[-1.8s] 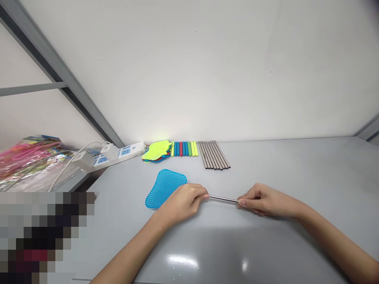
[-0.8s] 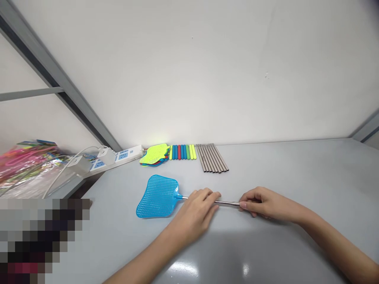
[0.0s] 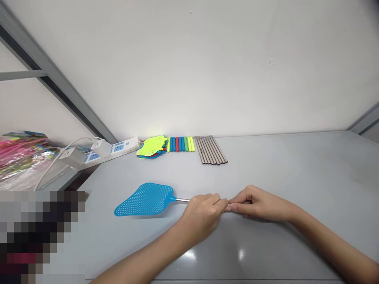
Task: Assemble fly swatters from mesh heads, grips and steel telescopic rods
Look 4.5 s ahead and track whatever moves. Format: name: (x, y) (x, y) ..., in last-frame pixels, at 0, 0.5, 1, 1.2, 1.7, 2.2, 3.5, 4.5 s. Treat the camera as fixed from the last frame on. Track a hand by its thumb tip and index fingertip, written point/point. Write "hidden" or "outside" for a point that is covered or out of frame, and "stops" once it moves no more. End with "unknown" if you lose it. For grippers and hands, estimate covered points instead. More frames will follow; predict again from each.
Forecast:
blue telescopic fly swatter: (204, 203) (202, 198) (201, 196) (202, 195) (201, 194) (206, 196) (205, 196) (202, 189)
left hand: (223, 208)/(221, 212) (221, 203)/(218, 207) (222, 200)/(217, 204) (222, 200)/(217, 203) (219, 198)/(214, 202) (219, 199)/(215, 203) (221, 201)/(216, 202) (209, 194)/(203, 194)
right hand: (234, 211)/(253, 216) (232, 204)/(251, 212) (234, 201)/(255, 208) (234, 200)/(255, 207) (238, 203)/(258, 205) (236, 202)/(251, 212) (231, 201)/(246, 213) (235, 196)/(240, 209)

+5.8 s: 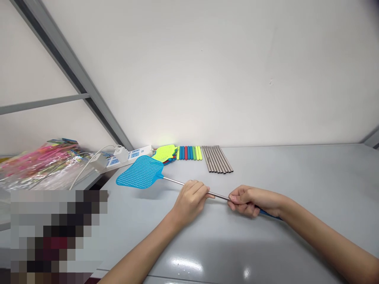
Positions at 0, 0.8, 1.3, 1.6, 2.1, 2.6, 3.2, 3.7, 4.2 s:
blue telescopic fly swatter: (207, 192) (211, 183) (215, 177) (216, 173) (217, 178) (215, 180) (212, 182) (210, 184) (209, 186)
left hand: (210, 193)/(208, 195) (210, 190)/(205, 174) (206, 160)/(213, 161) (207, 152)/(212, 161) (206, 153)/(207, 159) (199, 152)/(200, 157) (194, 151)/(193, 155) (190, 153)/(188, 156) (185, 153)/(184, 156)
right hand: (230, 200)/(236, 210) (229, 197)/(229, 205) (227, 192)/(224, 200) (229, 191)/(232, 200) (228, 193)/(234, 198) (227, 197)/(236, 202) (226, 198)/(234, 204) (225, 200)/(232, 206) (225, 202)/(230, 209)

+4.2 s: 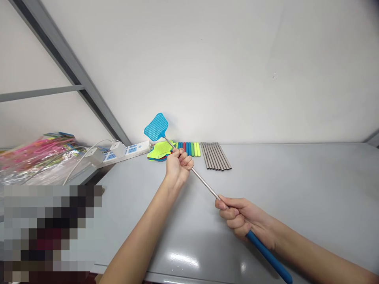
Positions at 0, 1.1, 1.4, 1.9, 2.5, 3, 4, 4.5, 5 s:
blue telescopic fly swatter: (205, 183) (209, 177) (211, 176) (210, 174) (210, 175) (209, 175) (205, 171) (203, 184) (201, 188)
left hand: (182, 149)/(181, 153) (206, 169)/(217, 179) (218, 177)/(226, 186) (214, 175)/(224, 185) (209, 169)/(217, 184) (205, 165)/(211, 179) (204, 163)/(212, 178) (209, 167)/(207, 183) (205, 171)/(199, 185)
right hand: (221, 200)/(226, 207) (228, 198)/(233, 207) (229, 193)/(235, 203) (228, 189)/(231, 201) (226, 191)/(232, 203) (226, 191)/(231, 204) (229, 193)/(224, 205) (225, 197)/(223, 209) (223, 201)/(221, 212)

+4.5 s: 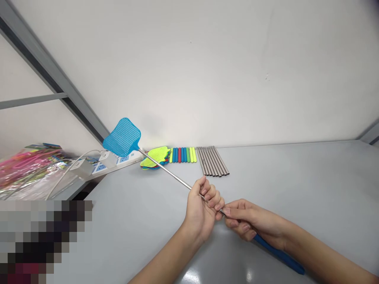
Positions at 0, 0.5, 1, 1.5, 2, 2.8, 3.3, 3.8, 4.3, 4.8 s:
blue telescopic fly swatter: (200, 195) (198, 199) (199, 197) (194, 195) (193, 194) (202, 199) (198, 193) (196, 196) (194, 198) (192, 195)
left hand: (206, 176)/(205, 194) (202, 180)/(196, 196) (200, 177)/(192, 190) (191, 172)/(184, 185) (188, 169)/(183, 184) (210, 183)/(207, 199) (197, 173)/(197, 187) (187, 170)/(189, 184) (179, 170)/(179, 182) (180, 167)/(180, 179)
right hand: (224, 209)/(223, 222) (222, 213)/(221, 225) (222, 212)/(229, 227) (223, 212)/(231, 229) (224, 212)/(233, 228) (226, 211)/(237, 226) (222, 210)/(232, 226) (224, 213)/(234, 229) (226, 215)/(236, 230) (227, 214)/(239, 231)

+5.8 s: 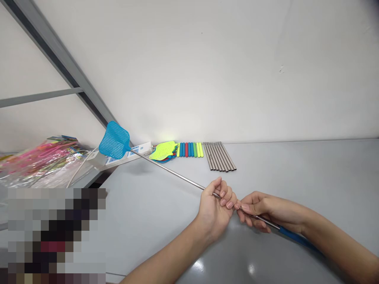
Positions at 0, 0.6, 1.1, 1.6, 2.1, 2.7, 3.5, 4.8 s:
blue telescopic fly swatter: (204, 189) (203, 189) (195, 187) (190, 185) (190, 186) (186, 185) (191, 188) (186, 184)
left hand: (221, 179)/(219, 197) (211, 174)/(208, 189) (201, 172)/(197, 186) (198, 171)/(195, 185) (207, 173)/(206, 186) (215, 176)/(214, 191) (204, 177)/(198, 190) (198, 172)/(193, 187)
right hand: (240, 207)/(246, 223) (237, 203)/(250, 218) (245, 206)/(258, 218) (247, 204)/(258, 217) (249, 201)/(259, 217) (248, 204)/(255, 220) (240, 207)/(254, 220) (250, 204)/(263, 220)

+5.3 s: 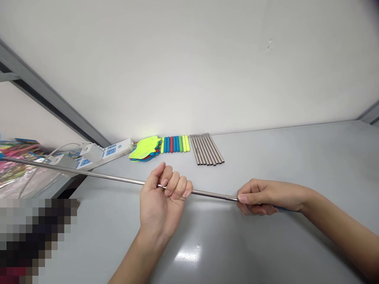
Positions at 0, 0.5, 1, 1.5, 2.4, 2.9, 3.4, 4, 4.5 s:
blue telescopic fly swatter: (145, 184) (149, 194) (150, 188) (146, 189) (134, 185) (128, 184) (124, 181) (129, 182) (125, 179)
left hand: (168, 167)/(163, 188) (201, 179)/(203, 201) (189, 175)/(185, 205) (181, 172)/(174, 201) (162, 168)/(152, 193) (156, 165)/(143, 190) (146, 162)/(135, 186) (170, 168)/(165, 189) (157, 163)/(149, 184)
right hand: (241, 200)/(250, 217) (237, 204)/(248, 224) (236, 207)/(252, 224) (240, 205)/(257, 220) (244, 199)/(260, 216) (246, 198)/(260, 215) (243, 191)/(250, 211) (243, 196)/(251, 214) (241, 199)/(247, 214)

